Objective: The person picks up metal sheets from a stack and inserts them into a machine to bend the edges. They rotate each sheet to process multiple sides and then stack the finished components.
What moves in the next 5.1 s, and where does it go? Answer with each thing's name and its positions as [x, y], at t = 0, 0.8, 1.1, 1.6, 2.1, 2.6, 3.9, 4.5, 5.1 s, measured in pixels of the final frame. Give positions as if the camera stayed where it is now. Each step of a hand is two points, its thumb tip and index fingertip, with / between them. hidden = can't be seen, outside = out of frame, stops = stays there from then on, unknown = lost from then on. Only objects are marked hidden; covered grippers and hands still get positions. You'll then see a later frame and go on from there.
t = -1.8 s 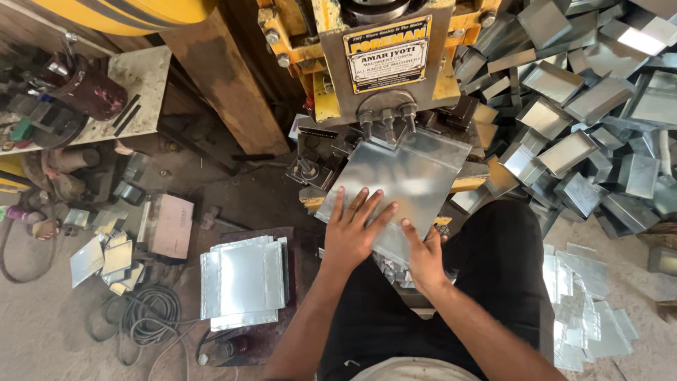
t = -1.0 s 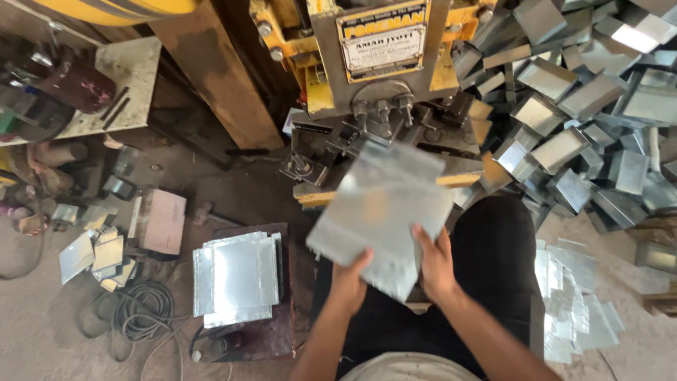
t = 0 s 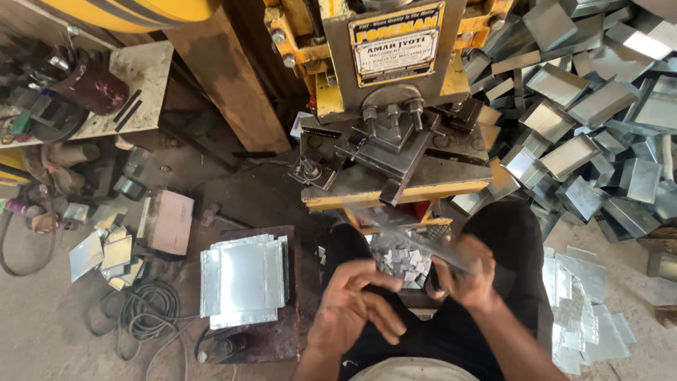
notched galvanized metal sheet: [415, 237] [405, 178] [412, 180] [390, 223] [396, 189] [418, 199] [581, 270] hidden hidden
left hand: [333, 302]/[372, 261] [378, 215]/[400, 190] [382, 219]/[400, 199] [365, 263]/[367, 247] [374, 215]/[367, 202] [343, 215]/[356, 204] [287, 252]/[274, 236] [291, 253]/[283, 243] [286, 298]/[276, 278]
right hand: [436, 252]/[448, 234] [427, 191]/[431, 179] [451, 192]/[437, 181] [422, 252]/[419, 234] [431, 201]/[429, 188] [453, 212]/[452, 201] [590, 320]/[583, 328] [621, 253]/[613, 249] [404, 241]/[398, 239]

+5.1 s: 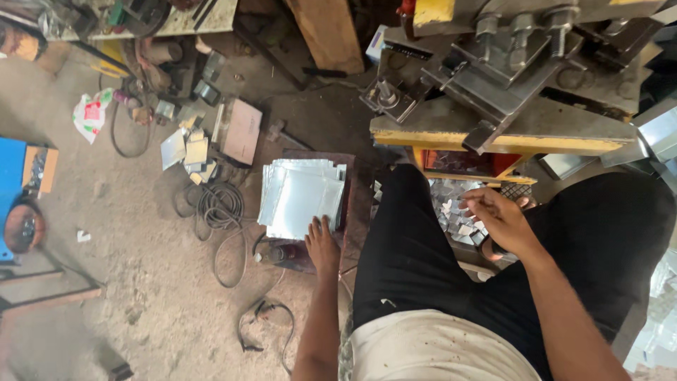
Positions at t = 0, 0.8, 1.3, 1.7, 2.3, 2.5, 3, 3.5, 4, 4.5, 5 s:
galvanized metal sheet: [304, 204] [300, 207] [301, 207] [299, 202] [291, 196] [289, 201] [297, 214] [487, 210] [525, 147] [525, 150] [505, 208]
left hand: [331, 235]/[324, 215] [315, 248]/[317, 231] [325, 247]/[324, 225] [323, 242]/[323, 225] [308, 228]/[305, 218] [308, 234]/[304, 221] [254, 211]/[233, 214] [426, 111]/[406, 86] [471, 240]/[477, 177] [453, 177]/[481, 154] [445, 221]/[461, 202]
right hand: [474, 206]/[466, 201] [470, 217]/[466, 210] [468, 222]/[464, 215] [465, 223]/[462, 217] [464, 224]/[462, 217] [462, 225]/[460, 218] [461, 223]/[463, 205] [514, 254]/[514, 225] [514, 182]/[528, 158] [518, 178]/[535, 157] [558, 201]/[523, 181]

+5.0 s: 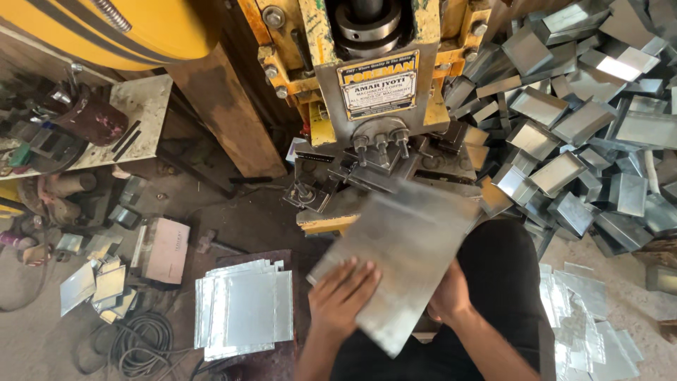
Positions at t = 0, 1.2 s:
galvanized metal sheet: [396, 262] [384, 224]
left hand: [364, 285]/[370, 266] [371, 245]/[355, 234]
right hand: [442, 248]/[418, 238] [443, 237]/[459, 210]

